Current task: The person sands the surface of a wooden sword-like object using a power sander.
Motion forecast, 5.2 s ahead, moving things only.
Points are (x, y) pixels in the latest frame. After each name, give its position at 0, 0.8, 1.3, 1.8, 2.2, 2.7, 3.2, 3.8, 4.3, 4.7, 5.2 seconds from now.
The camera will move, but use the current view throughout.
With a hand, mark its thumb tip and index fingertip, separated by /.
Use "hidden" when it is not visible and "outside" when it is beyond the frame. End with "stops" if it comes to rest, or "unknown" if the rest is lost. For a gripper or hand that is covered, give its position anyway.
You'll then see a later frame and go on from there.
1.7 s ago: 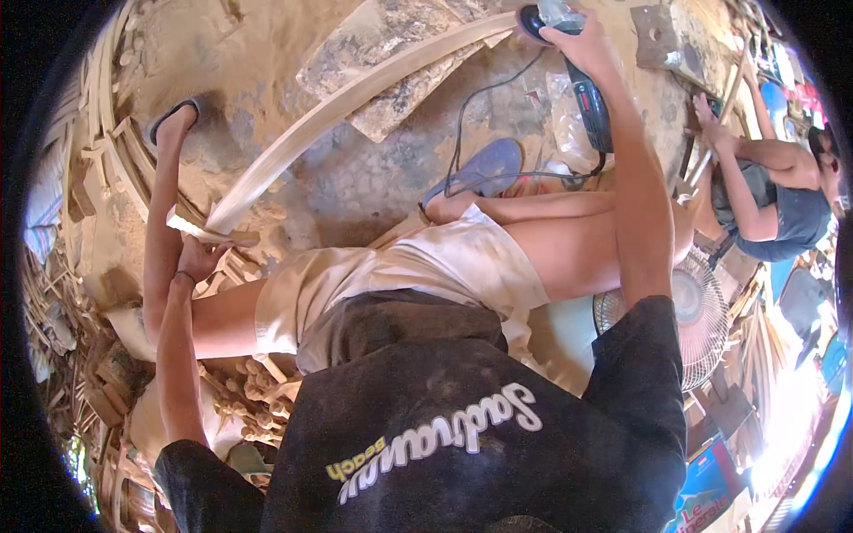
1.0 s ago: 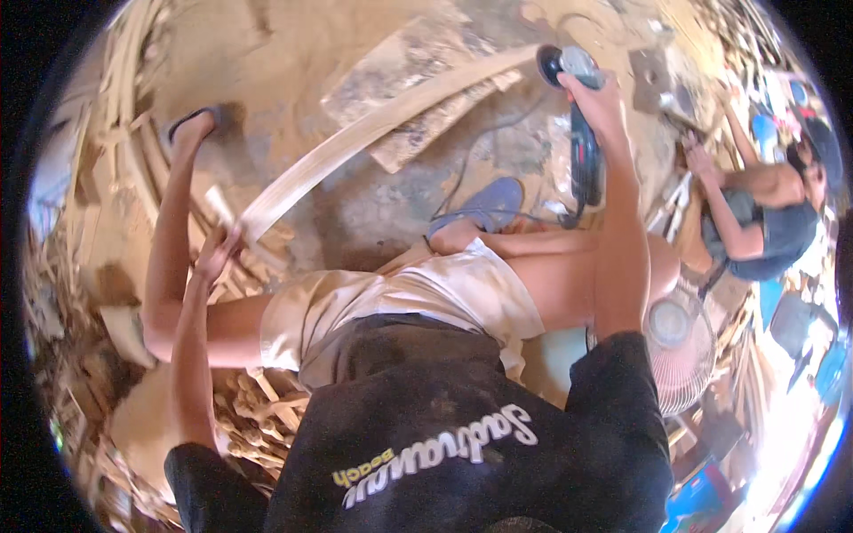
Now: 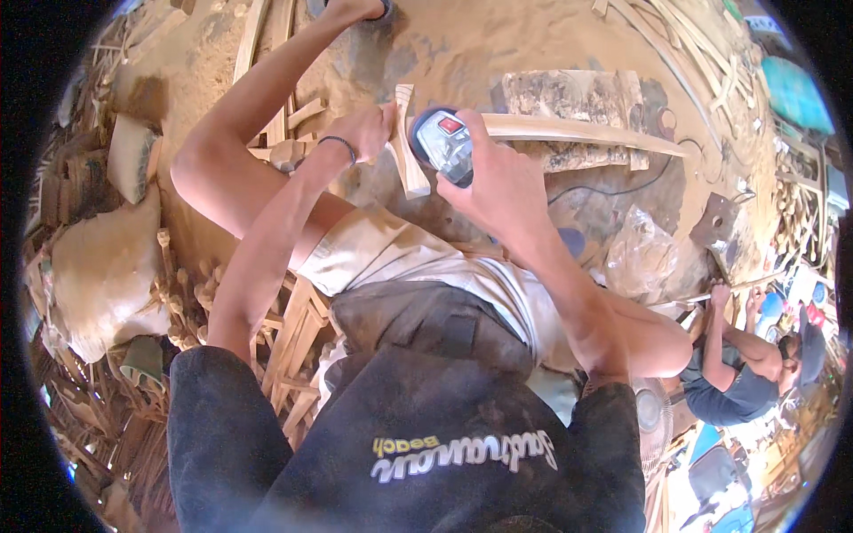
curved wooden sword: (513, 127) (496, 125) (501, 123) (465, 111) (455, 109) (451, 108) (453, 112) (459, 117) (474, 117) (482, 115) (521, 120)
corded angle grinder sander: (456, 160) (572, 172) (653, 189) (652, 192) (547, 164) (651, 189) (672, 197) (674, 196) (531, 173) (589, 181) (621, 187)
left hand: (394, 114)/(381, 120) (357, 128)/(370, 108) (354, 125)/(357, 106) (324, 102)/(315, 111) (304, 108)/(286, 126) (295, 115)/(281, 122) (292, 114)/(274, 130) (296, 115)/(282, 136) (338, 101)/(318, 139) (342, 103)/(321, 137) (408, 148)/(407, 139)
right hand: (447, 179)/(469, 122) (552, 177)/(581, 141) (638, 174)/(666, 158) (636, 177)/(664, 161) (536, 175)/(566, 140) (636, 173)/(666, 163) (663, 170)/(687, 167) (675, 167)/(693, 174) (523, 187)/(559, 149) (571, 179)/(606, 159) (599, 167)/(645, 141)

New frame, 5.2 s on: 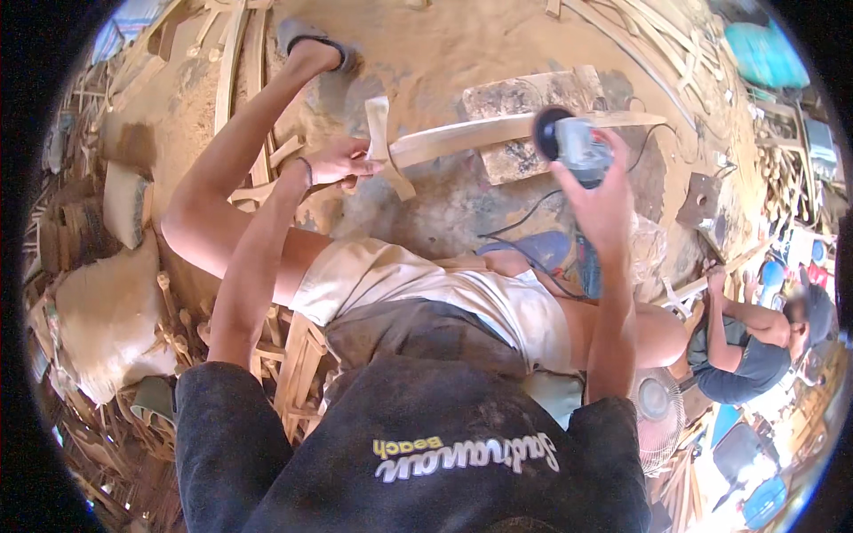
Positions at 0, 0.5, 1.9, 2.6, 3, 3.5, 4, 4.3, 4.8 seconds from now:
curved wooden sword: (486, 132) (489, 136) (493, 133) (422, 140) (433, 140) (438, 139) (441, 138) (449, 137) (441, 135)
corded angle grinder sander: (586, 180) (437, 161) (641, 158) (481, 158) (597, 169) (648, 189) (588, 168) (639, 188) (657, 206)
left hand: (383, 173)/(382, 164) (391, 186)/(391, 165) (376, 181)/(371, 170) (320, 177)/(307, 175) (309, 181)/(298, 175) (309, 179)/(297, 175) (299, 182)/(287, 178) stops
right hand: (561, 164)/(603, 130) (423, 179)/(441, 123) (620, 131)/(645, 114) (470, 172)/(498, 133) (578, 168)/(608, 144) (635, 160)/(661, 153) (573, 167)/(602, 142) (625, 162)/(649, 150) (649, 171)/(652, 178)

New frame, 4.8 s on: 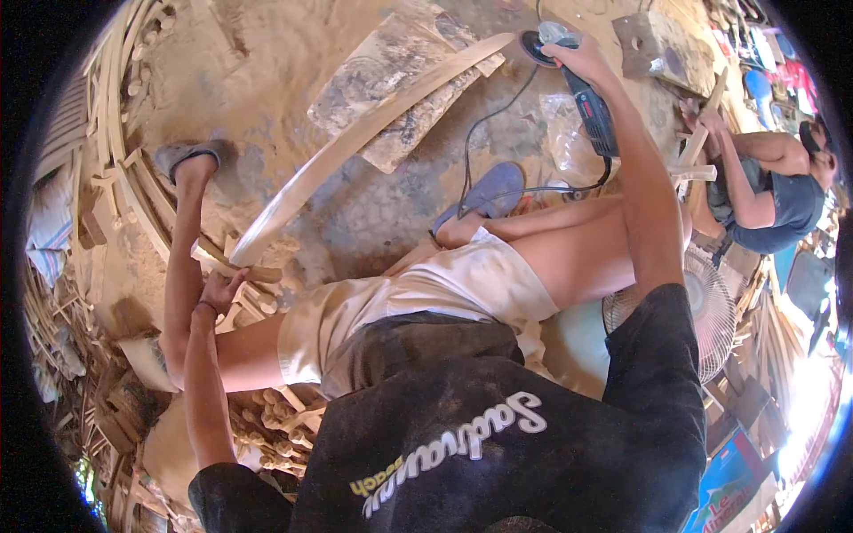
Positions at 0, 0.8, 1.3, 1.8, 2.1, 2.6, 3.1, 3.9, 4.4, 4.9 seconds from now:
corded angle grinder sander: (578, 80) (564, 82) (326, 211) (291, 239) (294, 240) (362, 188) (439, 120) (549, 62) (430, 146) (540, 98)
left hand: (248, 271)/(243, 274) (218, 268)/(226, 274) (248, 224)/(259, 247) (250, 222)/(263, 246) (251, 222)/(264, 245) (254, 227)/(263, 250) (250, 230)/(258, 256) (244, 224)/(252, 253) (227, 252)/(231, 276) (222, 253)/(228, 276)
right hand: (544, 49)/(554, 54) (517, 47)/(532, 46) (327, 233)/(308, 174) (298, 260)/(272, 208) (303, 259)/(277, 208) (359, 205)/(351, 151) (420, 137)/(428, 84) (515, 48)/(543, 20) (425, 161)/(429, 110) (510, 96)/(532, 60)

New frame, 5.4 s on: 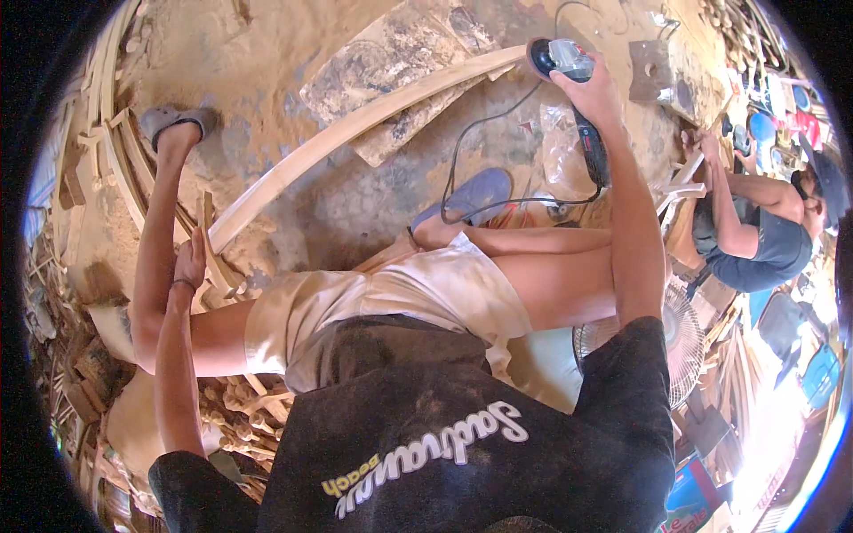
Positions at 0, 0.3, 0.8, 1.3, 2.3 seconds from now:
curved wooden sword: (331, 137) (337, 136) (347, 139) (352, 132) (381, 115)
corded angle grinder sander: (581, 99) (590, 94) (595, 99) (608, 125) (620, 117)
left hand: (196, 227)/(200, 253) (199, 225)/(203, 252) (228, 253)/(219, 248) (328, 175)/(309, 160) (368, 129)/(343, 97)
right hand: (554, 74)/(586, 54) (563, 64)/(592, 50) (582, 62)/(596, 69) (604, 86)/(630, 89) (613, 72)/(647, 73)

